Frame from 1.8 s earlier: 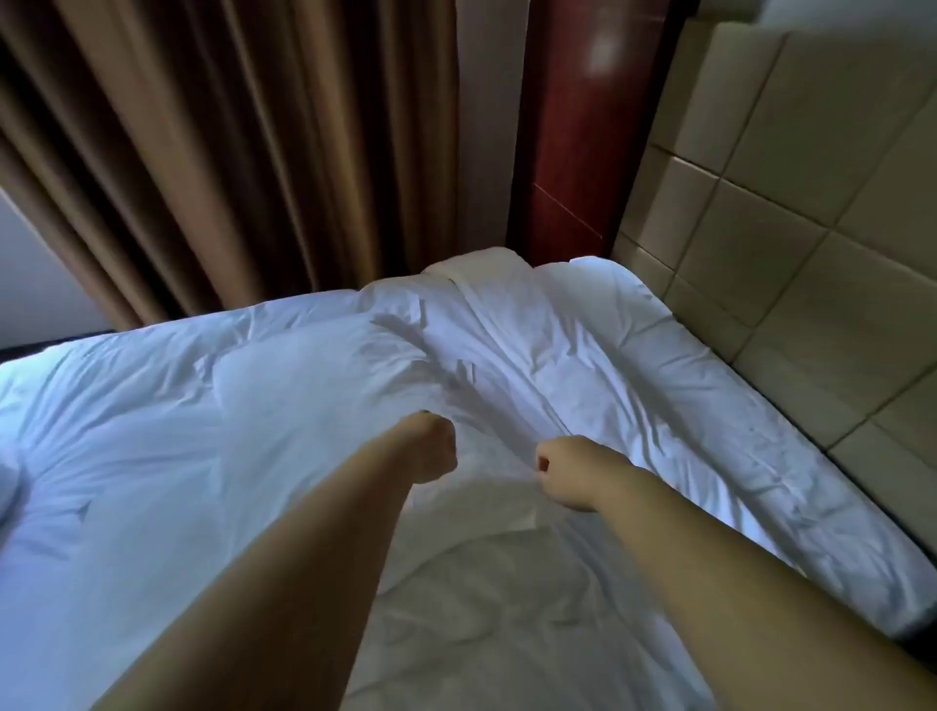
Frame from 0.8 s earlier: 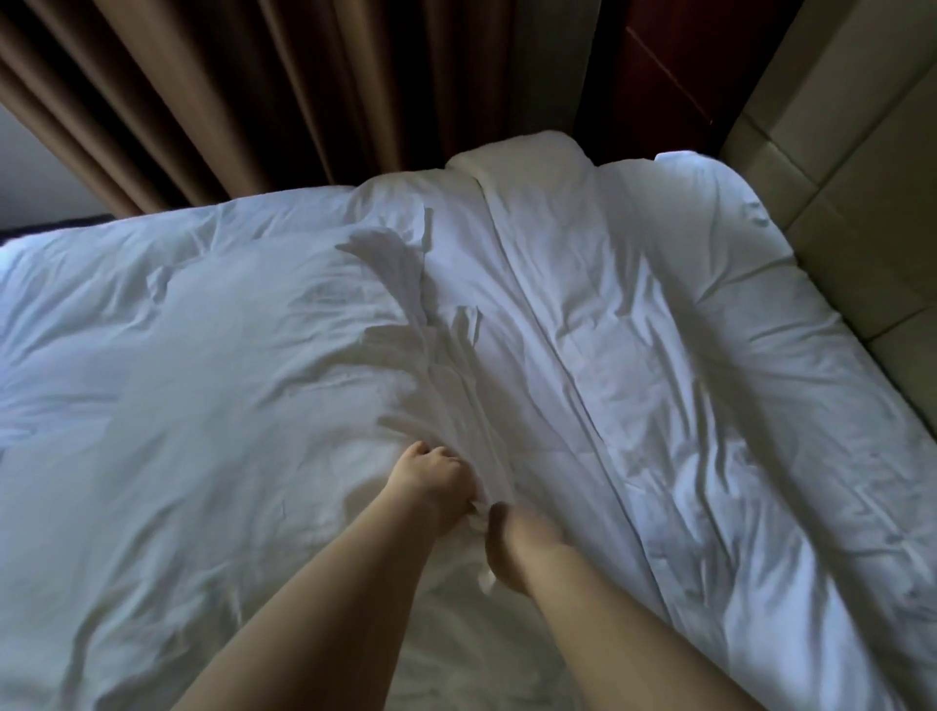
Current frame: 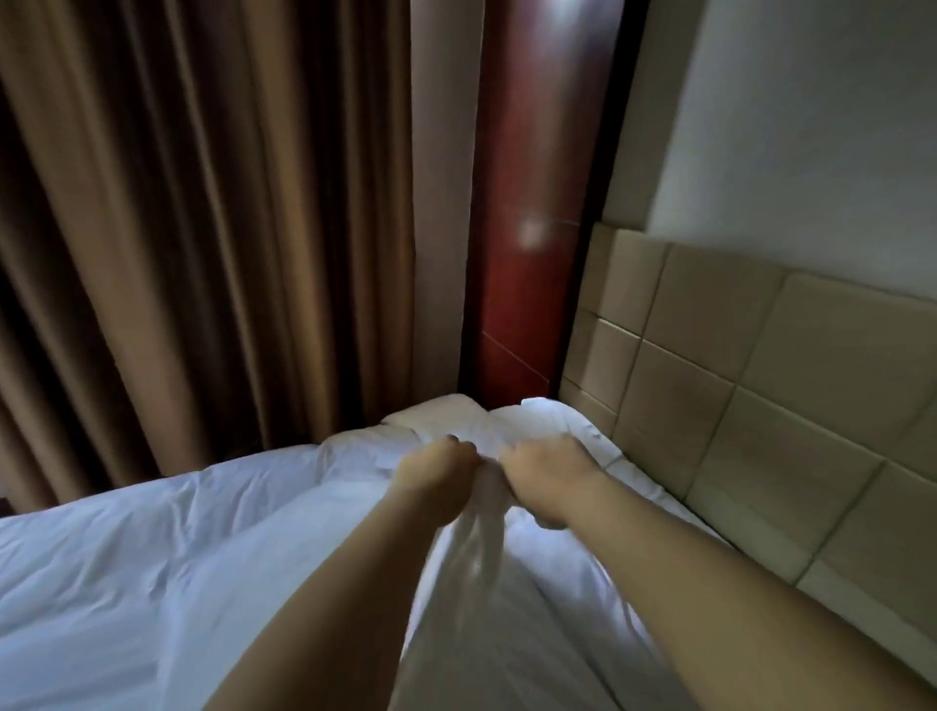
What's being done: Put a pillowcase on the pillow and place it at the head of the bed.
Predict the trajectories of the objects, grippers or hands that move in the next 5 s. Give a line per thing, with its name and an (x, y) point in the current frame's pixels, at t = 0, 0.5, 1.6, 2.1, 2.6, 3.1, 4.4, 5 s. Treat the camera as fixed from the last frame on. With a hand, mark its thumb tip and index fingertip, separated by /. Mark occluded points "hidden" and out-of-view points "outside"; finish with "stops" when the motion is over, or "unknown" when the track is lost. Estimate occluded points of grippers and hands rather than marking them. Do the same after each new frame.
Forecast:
white pillow: (417, 616) (579, 492) (637, 658) (673, 651) (796, 530) (801, 559) (804, 423) (660, 367)
left hand: (463, 458)/(467, 459) (510, 115)/(510, 126) (655, 432)/(657, 419) (661, 381)/(662, 383) (756, 261)/(726, 263) (800, 392)/(775, 397) (775, 240)/(772, 232) (608, 238)/(616, 233)
right hand: (532, 479)/(513, 463) (587, 43)/(636, 79) (711, 495)/(762, 551) (753, 555)/(774, 526) outside/(906, 280) (870, 442)/(891, 436) (926, 258)/(902, 263) (692, 257)/(690, 259)

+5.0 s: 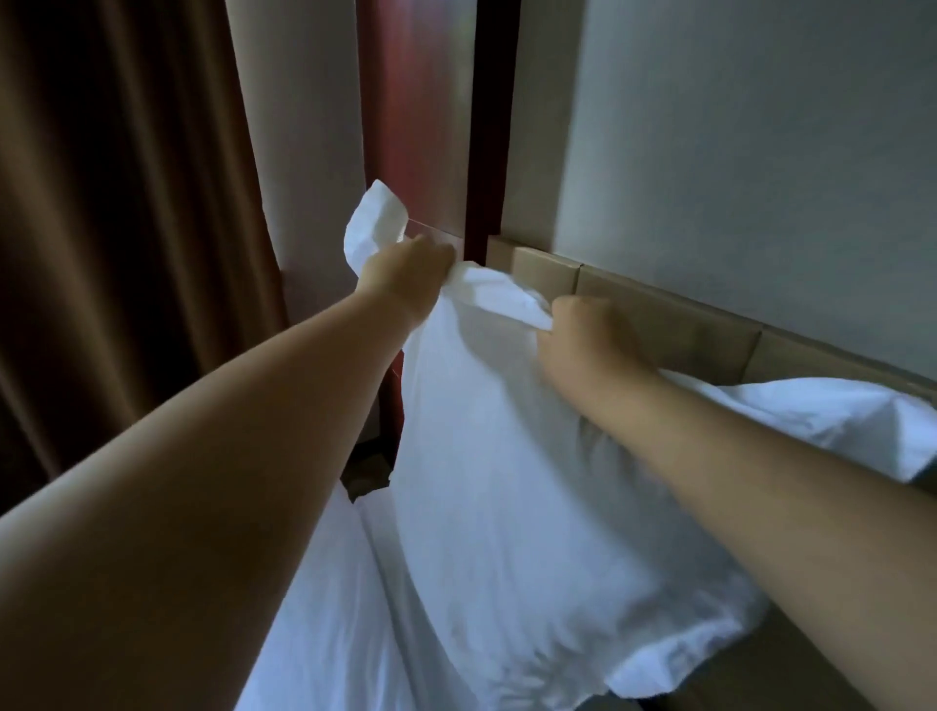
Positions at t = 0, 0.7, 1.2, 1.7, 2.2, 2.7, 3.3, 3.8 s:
white pillow: (534, 506) (511, 531) (496, 506) (534, 533) (509, 525) stops
left hand: (413, 275)/(437, 263) (456, 348)/(465, 331) (481, 336)/(483, 332) (542, 355)/(543, 360) (524, 440)/(534, 440) (523, 678)/(514, 642) outside unknown
right hand: (554, 322)/(556, 321) (575, 412)/(568, 420) (566, 363)/(559, 368) (639, 415)/(638, 408) (618, 466)/(612, 460) (677, 636)/(691, 650) outside unknown

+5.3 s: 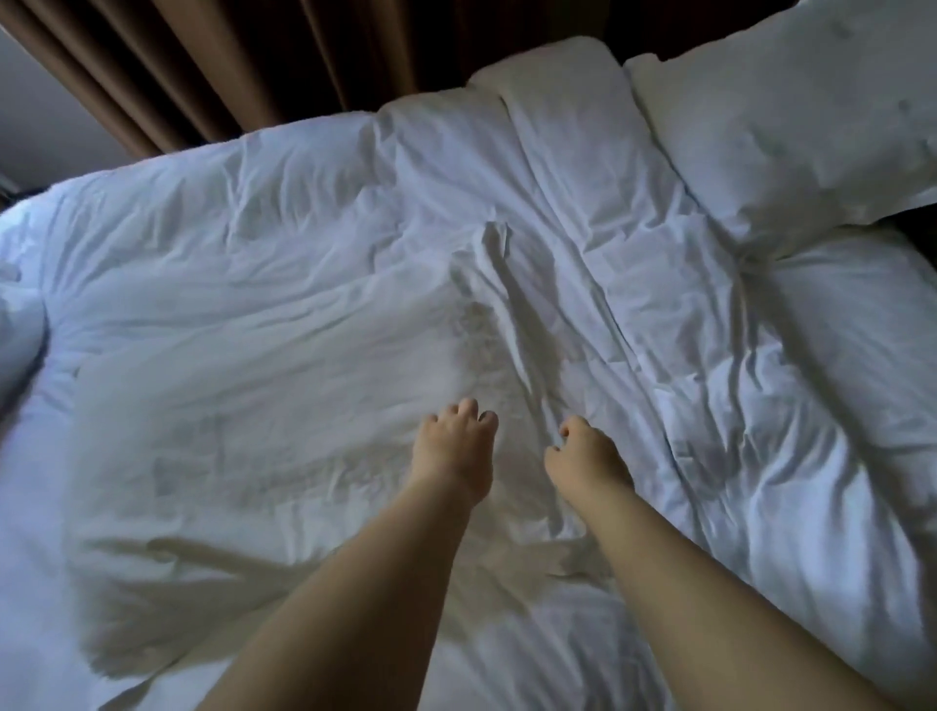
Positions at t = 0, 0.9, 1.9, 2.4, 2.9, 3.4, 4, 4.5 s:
white pillow: (293, 462) (318, 406) (271, 621) (542, 550) outside hidden outside outside
left hand: (479, 442)/(486, 421) (431, 386)/(444, 352) outside (471, 365)/(473, 315) outside unknown
right hand: (557, 445)/(564, 430) (448, 386)/(459, 404) unknown

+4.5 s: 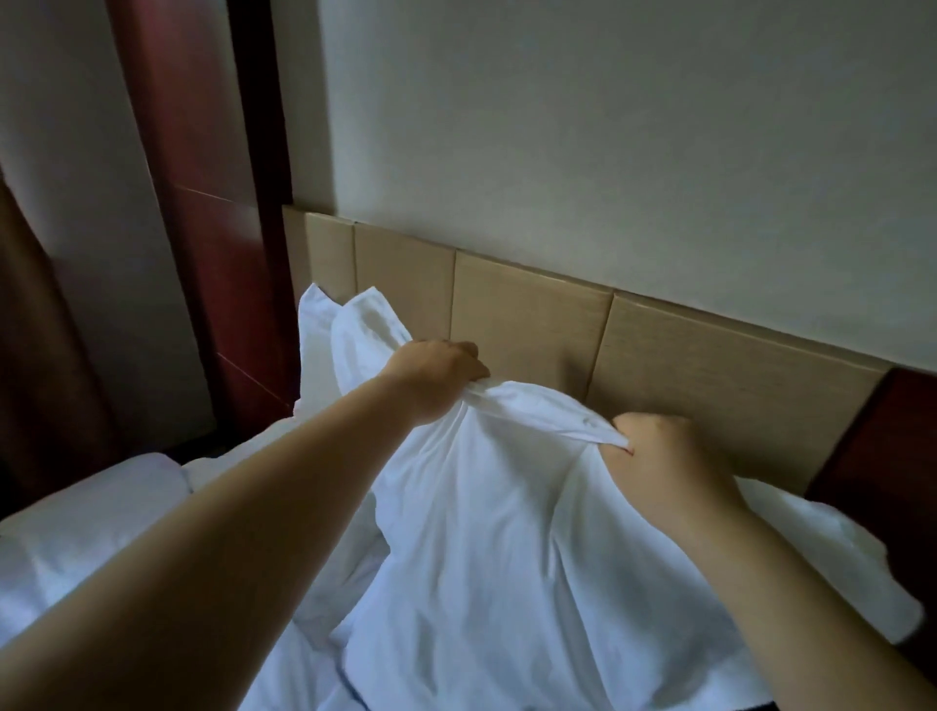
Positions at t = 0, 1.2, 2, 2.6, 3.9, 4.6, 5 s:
white pillow: (315, 396) (315, 396) (315, 396) (358, 423) (332, 429) stops
white pillow: (527, 586) (538, 581) (534, 516) (534, 516) (565, 567) (554, 547) (549, 553)
left hand: (456, 374)/(487, 375) (502, 434)/(509, 419) (353, 361)/(368, 341) (357, 335)/(358, 337) (502, 430)/(522, 408) (502, 365)/(506, 366) (506, 401)/(529, 374)
right hand: (612, 434)/(636, 462) (541, 445)/(538, 434) (396, 376)/(399, 362) (401, 379)/(399, 377) (562, 430)/(560, 430) (595, 432)/(586, 427) (567, 418)/(555, 407)

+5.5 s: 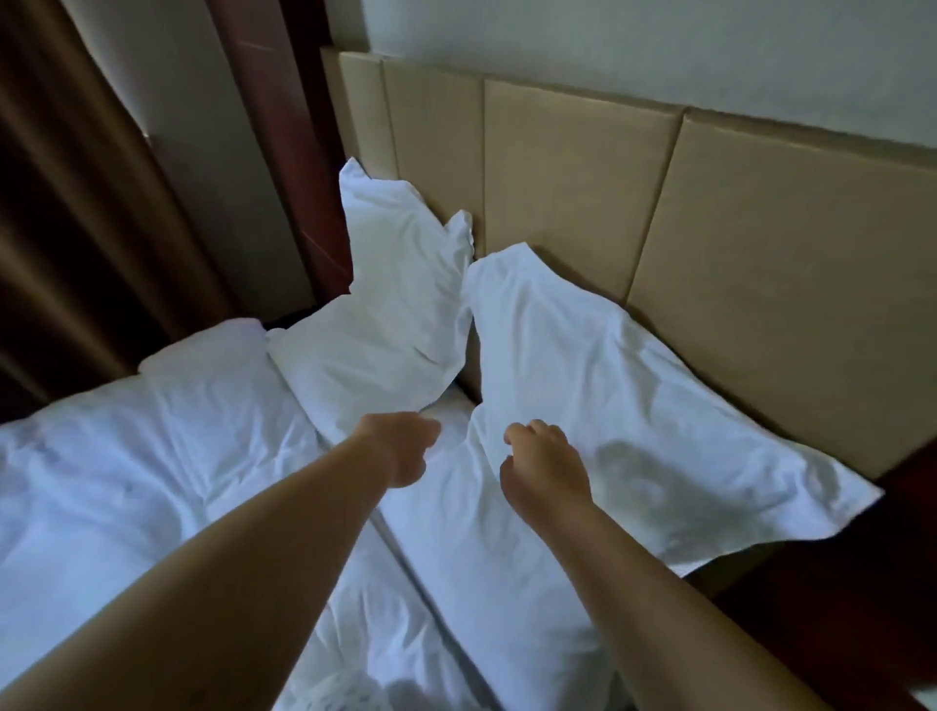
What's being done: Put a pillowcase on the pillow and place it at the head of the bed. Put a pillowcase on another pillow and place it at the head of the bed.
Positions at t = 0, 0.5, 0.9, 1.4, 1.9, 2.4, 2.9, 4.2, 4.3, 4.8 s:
left hand: (418, 447)/(432, 434) (402, 541)/(419, 526) (320, 674)/(338, 645) outside unknown
right hand: (527, 461)/(513, 444) (504, 547)/(491, 532) (458, 673)/(455, 639) outside unknown

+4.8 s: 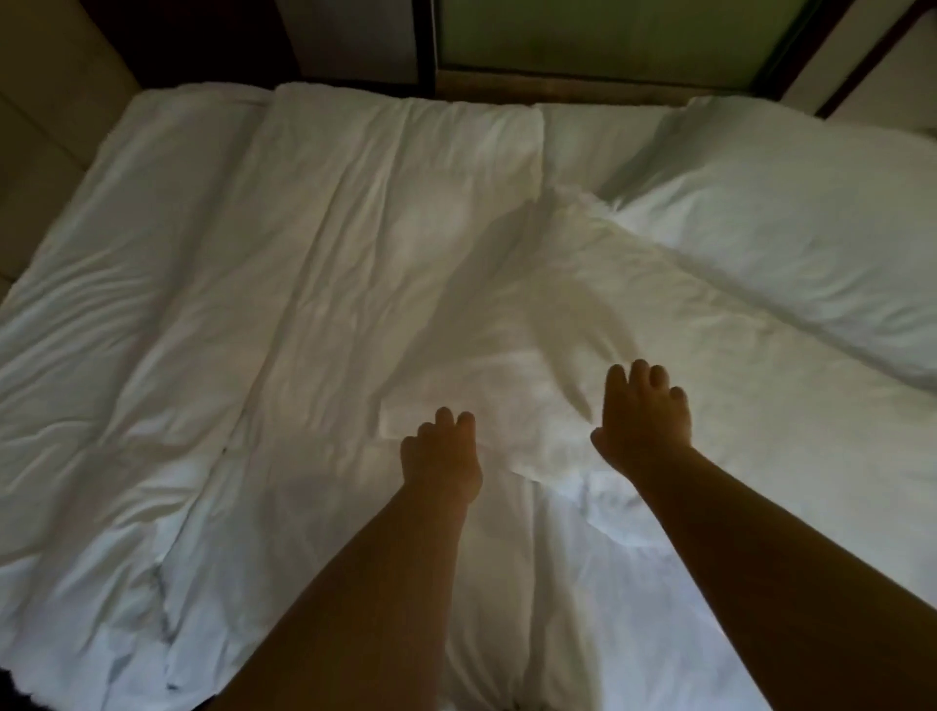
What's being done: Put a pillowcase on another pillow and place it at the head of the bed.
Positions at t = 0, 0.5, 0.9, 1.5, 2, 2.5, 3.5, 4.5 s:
white pillow: (674, 410) (663, 421) (661, 416) (636, 460) (418, 584) (377, 592) (378, 545) (384, 542)
left hand: (462, 458)/(464, 419) (575, 412)/(566, 355) (564, 393)/(565, 386) (512, 479)/(501, 464) (176, 695)/(199, 642) (142, 684)/(167, 643) (194, 545)/(173, 519) (236, 510)/(217, 499)
right hand: (603, 422)/(619, 379) (652, 415)/(658, 397) (651, 410)/(641, 407) (617, 463)/(603, 455) (313, 660)/(335, 641) (255, 616)/(245, 615) (238, 477)/(227, 472) (227, 516)/(236, 449)

